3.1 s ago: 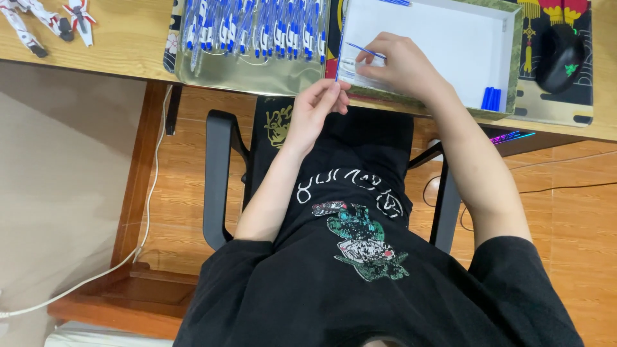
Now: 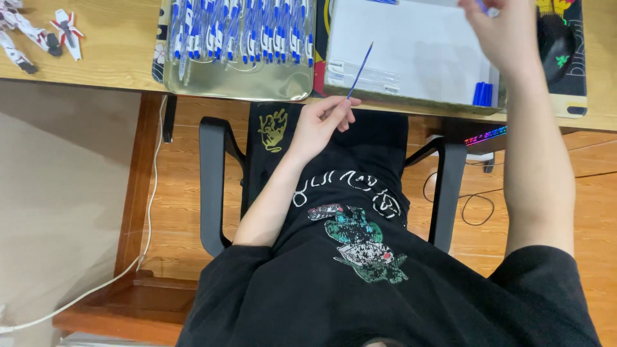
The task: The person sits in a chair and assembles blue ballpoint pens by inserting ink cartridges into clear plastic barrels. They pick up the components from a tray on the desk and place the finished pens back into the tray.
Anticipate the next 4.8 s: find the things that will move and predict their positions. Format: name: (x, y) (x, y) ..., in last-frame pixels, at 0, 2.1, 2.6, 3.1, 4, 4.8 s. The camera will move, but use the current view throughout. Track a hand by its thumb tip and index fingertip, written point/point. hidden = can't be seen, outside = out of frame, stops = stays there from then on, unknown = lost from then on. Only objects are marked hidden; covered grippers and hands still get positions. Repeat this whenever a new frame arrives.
blue ink cartridge: (481, 5) (479, 24) hidden hidden (502, 20) (526, 16)
blue ink cartridge: (360, 71) (368, 20) stops
left hand: (347, 103)/(360, 105) (332, 97)/(346, 95) (330, 97)/(344, 96) (328, 97)/(344, 95) (339, 104)/(338, 91) (221, 36)/(204, 18)
right hand: outside/(465, 5) (515, 39)/(516, 42) unknown

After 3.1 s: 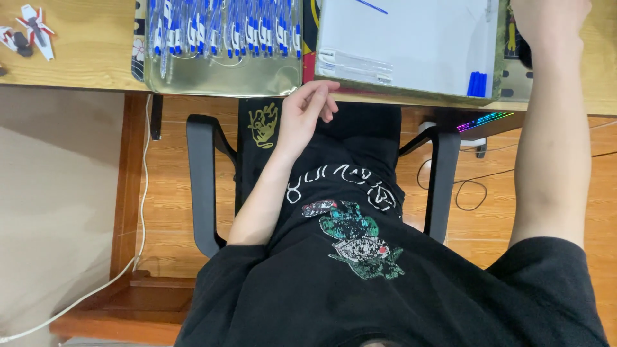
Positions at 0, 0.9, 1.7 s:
blue ink cartridge: hidden (498, 1) outside
left hand: (321, 88)/(337, 86) (333, 95)/(331, 82) (204, 27)/(186, 8)
right hand: outside/(567, 4) (496, 6)/(516, 27) outside/(521, 29)

